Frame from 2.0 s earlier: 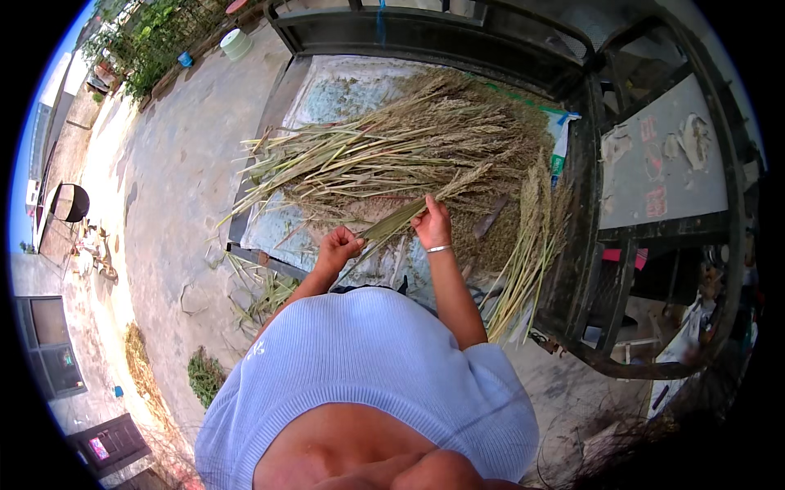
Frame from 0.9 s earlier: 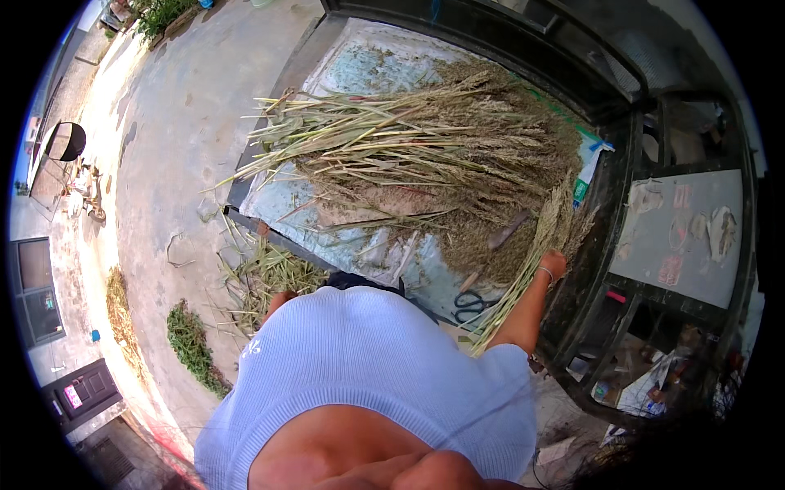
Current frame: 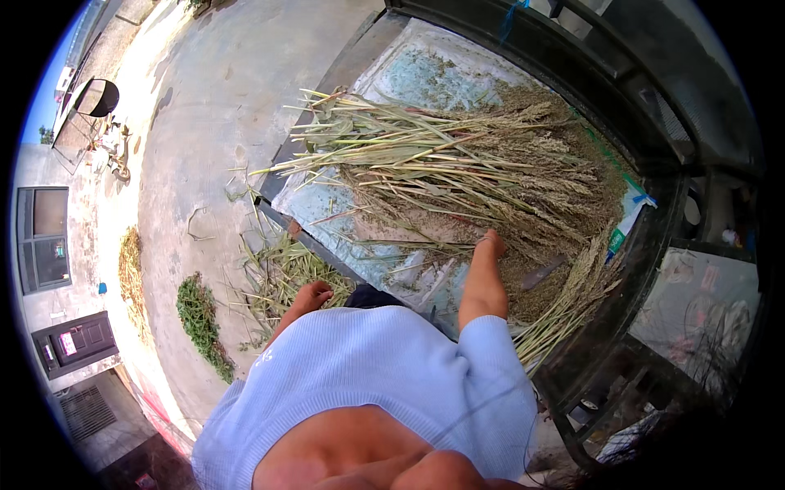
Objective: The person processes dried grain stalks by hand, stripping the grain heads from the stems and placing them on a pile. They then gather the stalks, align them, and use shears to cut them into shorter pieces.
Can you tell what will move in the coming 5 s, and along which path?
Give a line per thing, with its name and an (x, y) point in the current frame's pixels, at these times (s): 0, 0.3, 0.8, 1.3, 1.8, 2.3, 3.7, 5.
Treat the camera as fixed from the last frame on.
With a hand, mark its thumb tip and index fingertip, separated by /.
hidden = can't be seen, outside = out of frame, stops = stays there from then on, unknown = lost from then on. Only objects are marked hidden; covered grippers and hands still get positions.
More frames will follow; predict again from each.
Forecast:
black metal shears: (492, 337) (492, 337) (492, 337) (492, 337) (490, 340) (452, 329) (417, 304) (448, 326)
left hand: (331, 295)/(329, 293) (350, 285)/(346, 278) (380, 288)/(377, 278) (366, 309)/(363, 302) (380, 272)/(376, 267) (416, 222)/(415, 222) (371, 194)/(374, 190) (374, 210)/(374, 210)
right hand: (492, 229)/(488, 237) (516, 253)/(513, 259) (512, 294)/(511, 297) (483, 337)/(486, 344) (480, 335)/(483, 342) (440, 337)/(456, 324) (419, 315)/(432, 316) (444, 337)/(452, 338)

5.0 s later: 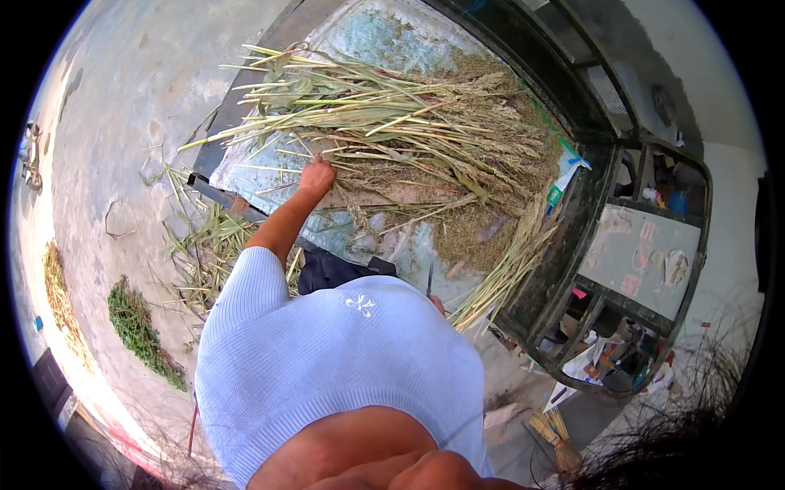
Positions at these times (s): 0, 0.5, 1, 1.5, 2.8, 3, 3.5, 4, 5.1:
black metal shears: (429, 284) (430, 284) (431, 288) (422, 283) (383, 255) (375, 254) (376, 266) (413, 268) (415, 261)
small bunch of grain stalks: (356, 175) (364, 188) (373, 180) (438, 220) (425, 224) (415, 220) (446, 219) stops
left hand: (329, 175)/(328, 175) (343, 180)/(348, 177) (351, 168)/(349, 165) (437, 231)/(428, 219) (359, 226)/(355, 228) (351, 229)/(346, 232) (272, 219)/(265, 218) (370, 213)/(365, 207) (367, 198)/(361, 195)
right hand: (418, 296)/(423, 295) (417, 299)/(422, 298) (418, 303)/(423, 302) (419, 301)/(423, 300) (372, 258)/(378, 257) (363, 257)/(374, 258) (374, 274)/(378, 273) (404, 275)/(409, 275) (406, 277)/(412, 276)

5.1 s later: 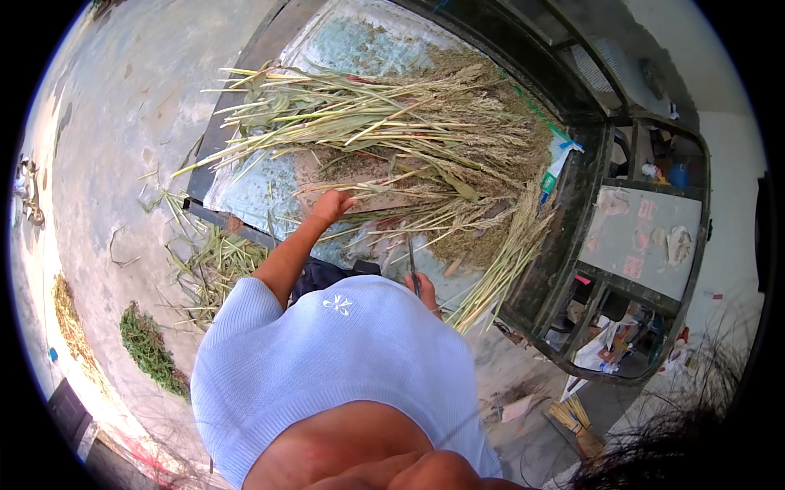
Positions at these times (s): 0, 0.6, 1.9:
black metal shears: (412, 263) (372, 250) (403, 262)
thin short grain stalk: (386, 186) (382, 211) hidden
left hand: (356, 205)/(350, 203) (334, 225)/(328, 228) (348, 206)/(345, 204)
right hand: (404, 280)/(411, 278) (357, 256)/(367, 255) (391, 273)/(401, 269)

